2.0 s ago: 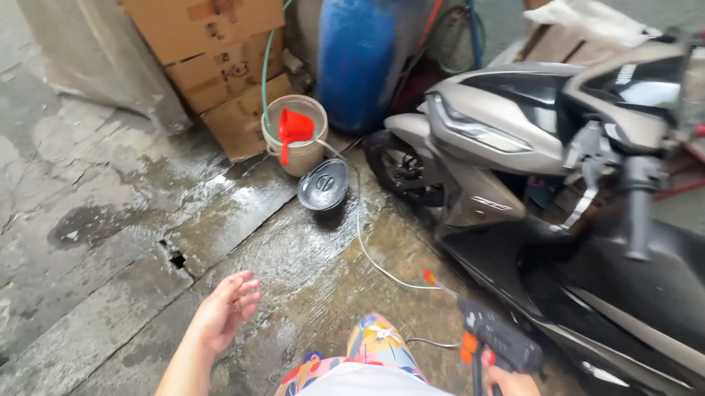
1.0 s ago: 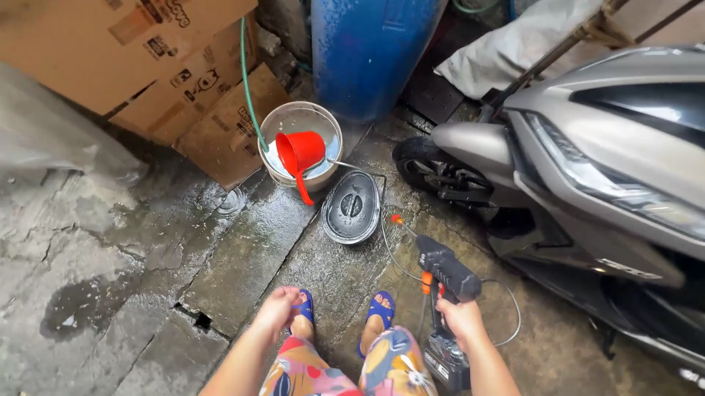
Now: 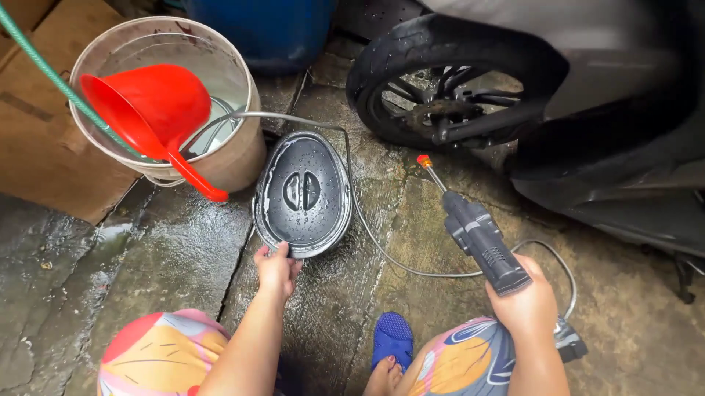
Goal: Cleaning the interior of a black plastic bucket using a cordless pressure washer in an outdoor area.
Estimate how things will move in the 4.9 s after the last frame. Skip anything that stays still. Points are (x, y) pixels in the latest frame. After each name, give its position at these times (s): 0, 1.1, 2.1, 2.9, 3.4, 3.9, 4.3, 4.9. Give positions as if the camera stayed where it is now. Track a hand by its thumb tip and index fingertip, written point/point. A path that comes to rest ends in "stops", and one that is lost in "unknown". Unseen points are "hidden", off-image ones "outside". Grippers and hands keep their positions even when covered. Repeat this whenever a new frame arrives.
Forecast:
black cordless pressure washer: (483, 244) (504, 250) (472, 252) (466, 246) (425, 241) (438, 265) (475, 271) (488, 322)
black plastic bucket: (303, 199) (350, 236) (310, 198) (310, 198) (310, 198) (313, 214) (306, 222) (301, 250)
black oval bucket lid: (302, 191) (352, 225) (312, 193) (237, 276) (230, 256) stops
left hand: (282, 246)/(270, 248) (310, 261)/(299, 243) (319, 192)/(306, 194) (238, 273)/(228, 280) (266, 243)/(270, 248) (294, 215)/(276, 220) (280, 239)/(263, 249) (270, 310)/(262, 321)
right hand: (494, 283)/(505, 262) (510, 285)/(529, 270) (486, 288)/(498, 267) (484, 279)/(487, 253) (451, 274)/(450, 250) (468, 308)/(480, 295) (529, 334)/(515, 317) outside/(562, 378)

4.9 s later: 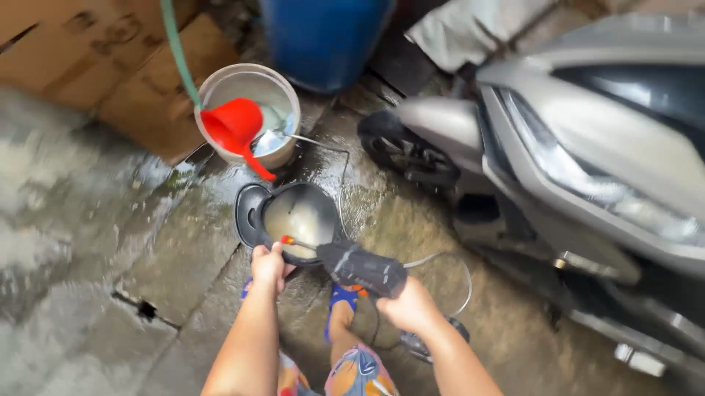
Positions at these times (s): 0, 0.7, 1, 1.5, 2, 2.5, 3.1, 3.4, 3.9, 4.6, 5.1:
black cordless pressure washer: (362, 271) outside outside outside outside outside outside outside outside outside outside
black plastic bucket: (300, 223) outside outside outside outside outside outside outside outside outside outside
left hand: (276, 248)/(270, 253) outside outside outside outside outside outside outside outside outside outside
right hand: (385, 308)/(382, 297) outside outside outside outside outside outside outside outside outside outside

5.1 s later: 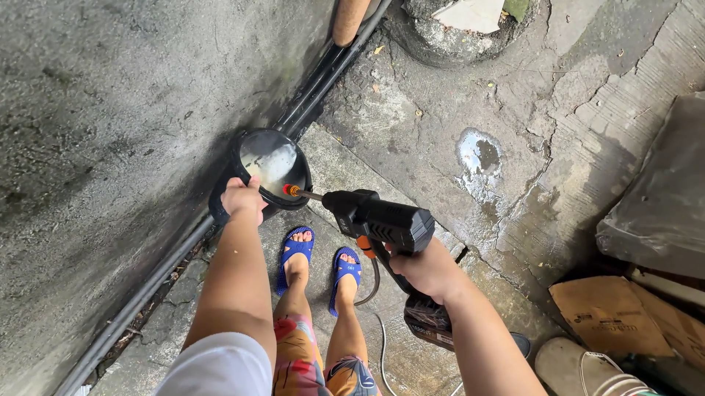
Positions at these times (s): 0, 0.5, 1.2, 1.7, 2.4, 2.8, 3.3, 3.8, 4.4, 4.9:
black cordless pressure washer: (379, 222) (383, 214) (365, 207) (372, 202) (381, 205) (388, 198) (383, 196) (375, 190) (376, 190) (418, 222)
black plastic bucket: (268, 173) (265, 175) (273, 176) (270, 174) (267, 173) (264, 173) (263, 173) (268, 169) (262, 169) (280, 182)
left hand: (254, 175)/(248, 187) (249, 179)/(245, 191) (257, 180)/(249, 189) (253, 182)/(248, 191) (251, 184)/(247, 194) (253, 183)/(248, 195) (254, 178)/(249, 190) (258, 173)/(253, 185) (256, 169)/(253, 181) (247, 158)/(254, 171)
right hand: (393, 261)/(388, 256) (392, 253)/(388, 251) (378, 247)/(374, 240) (386, 241)/(380, 231) (398, 243)/(397, 241) (410, 234)/(405, 227) (400, 230)/(403, 231) (387, 226)/(391, 230) (382, 223)/(387, 231) (412, 262)/(411, 255)

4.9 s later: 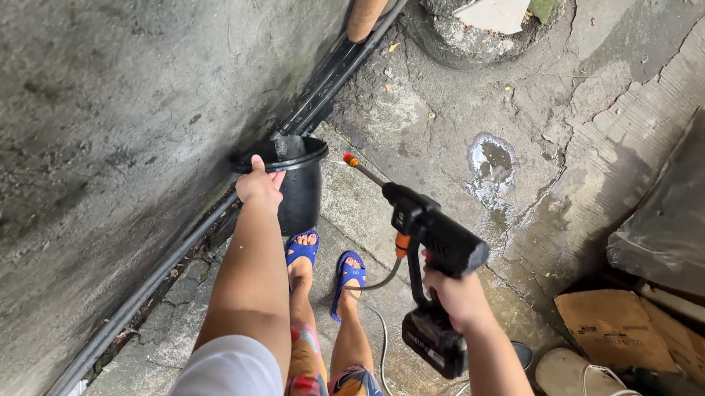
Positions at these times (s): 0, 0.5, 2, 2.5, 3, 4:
black cordless pressure washer: (432, 233) (443, 257) (383, 224) (375, 224) (391, 233) (438, 274)
black plastic bucket: (286, 183) (296, 173) (269, 187) (259, 197) (231, 212) (274, 189)
left hand: (253, 156)/(260, 170) (254, 168)/(265, 168) (229, 203)/(240, 211) (203, 227)/(209, 217) (212, 229)/(221, 235) (249, 208)/(253, 212)
right hand: (424, 275)/(423, 268) (432, 302)/(435, 291) (384, 260)/(377, 238) (376, 264)/(375, 252) (391, 267)/(393, 245) (427, 308)/(426, 302)

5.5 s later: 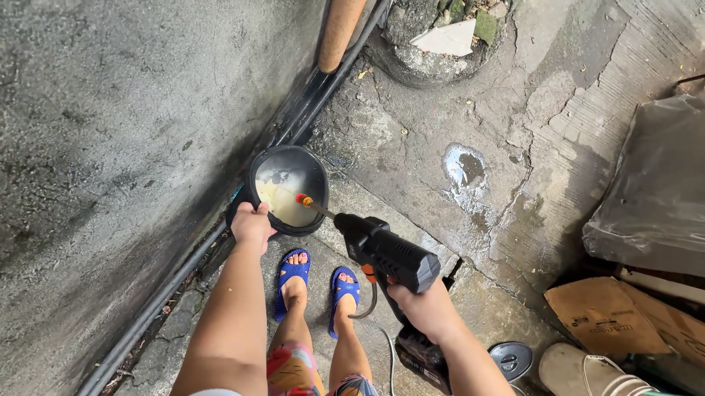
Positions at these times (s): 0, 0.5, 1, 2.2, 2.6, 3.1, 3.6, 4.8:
black cordless pressure washer: (386, 254) (409, 249) (416, 243) (417, 242) (410, 238) (415, 232) (405, 222) (401, 201)
black plastic bucket: (284, 191) (271, 192) (259, 191) (263, 181) (266, 180) (262, 181) (262, 186) (252, 193)
left hand: (261, 203)/(259, 214) (264, 200)/(260, 213) (270, 199)/(260, 206) (267, 191)/(257, 202) (267, 188)/(260, 200) (263, 193)/(257, 204) (269, 193)/(261, 204) (256, 183)/(253, 196)
right hand: (392, 290)/(392, 283) (418, 284)/(415, 280) (422, 270)/(427, 276) (419, 270)/(425, 276) (414, 266)/(418, 271) (422, 262)/(425, 265) (410, 253)/(413, 252) (406, 235)/(409, 232)

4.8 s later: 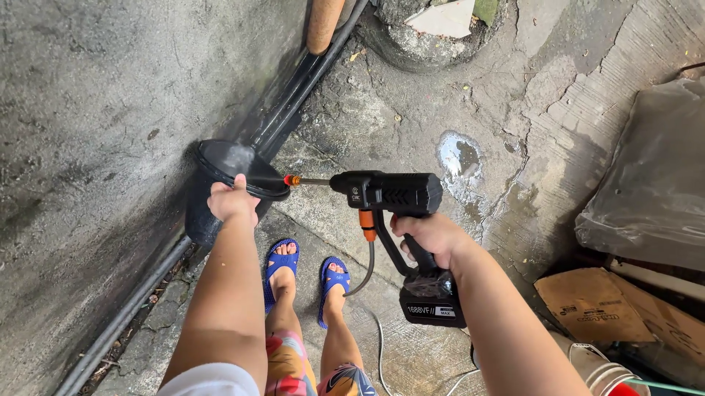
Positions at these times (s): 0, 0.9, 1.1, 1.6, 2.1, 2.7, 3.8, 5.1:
black cordless pressure washer: (388, 196) (393, 219) (395, 220) (410, 214) (389, 217) (381, 209) (402, 218) (376, 228)
black plastic bucket: (233, 185) (255, 176) (249, 185) (245, 185) (247, 192) (245, 200) (236, 212) (219, 231)
left hand: (237, 174)/(235, 188) (242, 172)/(244, 186) (239, 173)/(240, 188) (232, 176)/(234, 191) (233, 176)/(235, 190) (227, 181)/(230, 196) (220, 168)/(222, 182) (211, 190)/(213, 205)
right hand: (392, 232)/(396, 228) (391, 245)/(391, 247) (388, 247)/(388, 250) (399, 241)/(398, 241) (385, 252)/(383, 251) (388, 252)/(385, 247) (407, 251)/(404, 235) (374, 255)/(374, 255)

